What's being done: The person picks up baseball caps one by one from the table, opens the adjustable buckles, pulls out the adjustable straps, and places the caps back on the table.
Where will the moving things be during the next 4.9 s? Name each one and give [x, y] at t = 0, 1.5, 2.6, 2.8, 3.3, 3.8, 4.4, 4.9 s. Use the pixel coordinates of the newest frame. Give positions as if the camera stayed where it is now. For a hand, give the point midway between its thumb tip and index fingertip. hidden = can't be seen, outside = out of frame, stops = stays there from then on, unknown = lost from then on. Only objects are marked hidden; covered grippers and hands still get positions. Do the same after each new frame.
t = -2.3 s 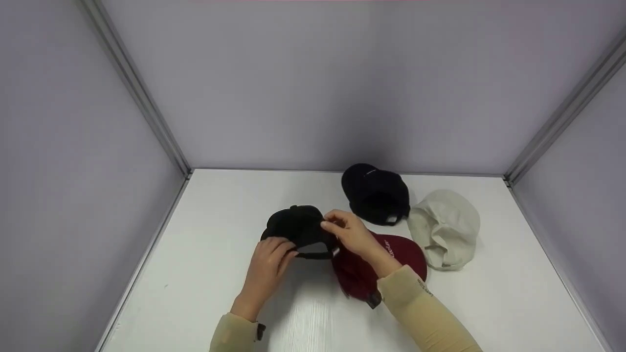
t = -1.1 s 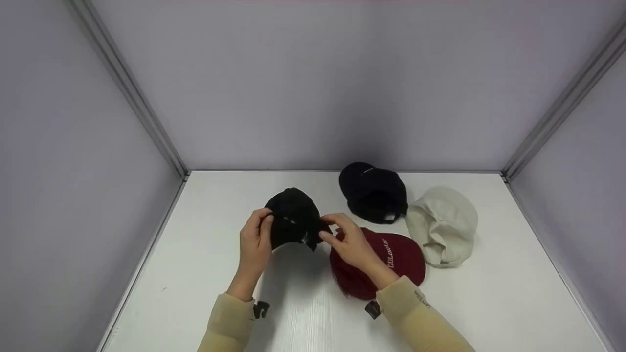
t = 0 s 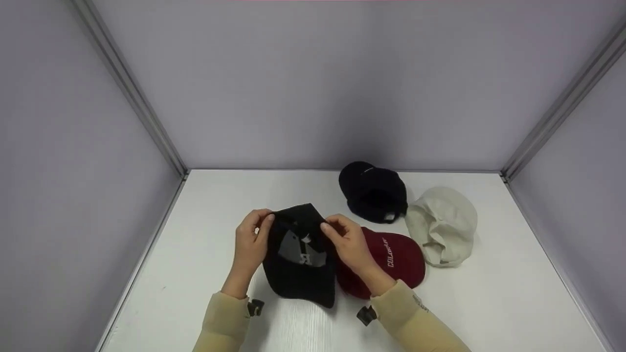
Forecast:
black baseball cap with white R logo: [299, 254] [305, 260] [302, 264] [302, 264] [303, 263] [304, 263] [306, 265] [307, 266]
left hand: [271, 215] [312, 240] [296, 220] [296, 219] [297, 218] [298, 216] [304, 215] [307, 215]
right hand: [319, 226] [318, 225] [313, 218] [308, 225] [309, 224] [308, 220] [311, 222] [316, 221]

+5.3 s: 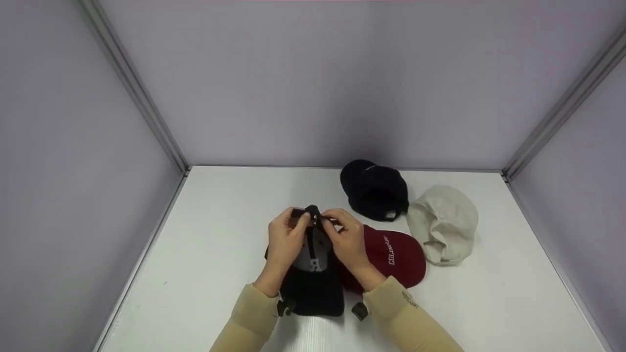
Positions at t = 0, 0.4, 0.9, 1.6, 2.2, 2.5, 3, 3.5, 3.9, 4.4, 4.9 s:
black baseball cap with white R logo: [311, 263] [316, 263] [319, 262] [322, 264] [320, 266] [321, 270] stops
left hand: [306, 214] [299, 214] [305, 213] [310, 220] [311, 220] [312, 224] [313, 229] [312, 230] [309, 220] [308, 225] [312, 230]

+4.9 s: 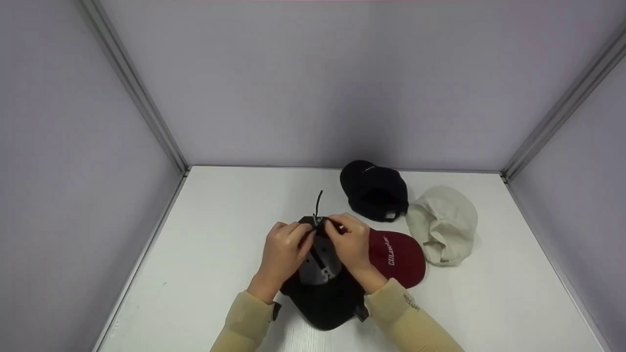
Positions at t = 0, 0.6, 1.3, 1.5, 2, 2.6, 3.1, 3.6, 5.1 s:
black baseball cap with white R logo: [323, 274] [323, 275] [323, 274] [324, 274] [325, 273] [324, 270] [325, 265] [323, 265] [305, 254]
left hand: [312, 230] [307, 228] [306, 227] [307, 226] [305, 226] [291, 231] [299, 240] [294, 239] [280, 218]
right hand: [325, 220] [321, 221] [326, 219] [324, 220] [329, 217] [336, 213] [336, 211] [331, 216] [332, 238]

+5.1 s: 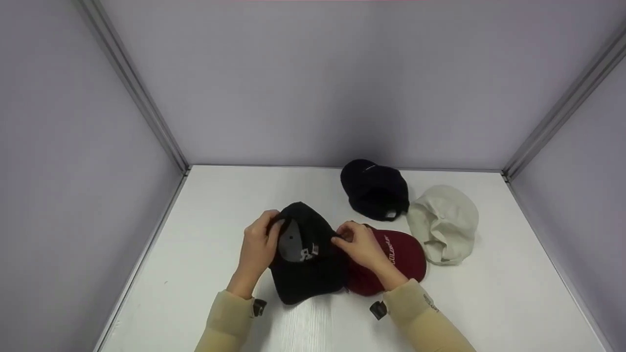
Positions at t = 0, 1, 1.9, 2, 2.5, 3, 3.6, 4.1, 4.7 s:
black baseball cap with white R logo: [306, 253] [290, 207] [284, 229] [284, 230] [287, 232] [287, 231] [283, 227] [266, 218] [243, 212]
left hand: [281, 217] [255, 206] [254, 244] [255, 247] [255, 248] [282, 241] [281, 232] [265, 222] [243, 217]
right hand: [333, 237] [322, 206] [314, 231] [313, 233] [307, 239] [298, 246] [294, 248] [293, 246] [308, 239]

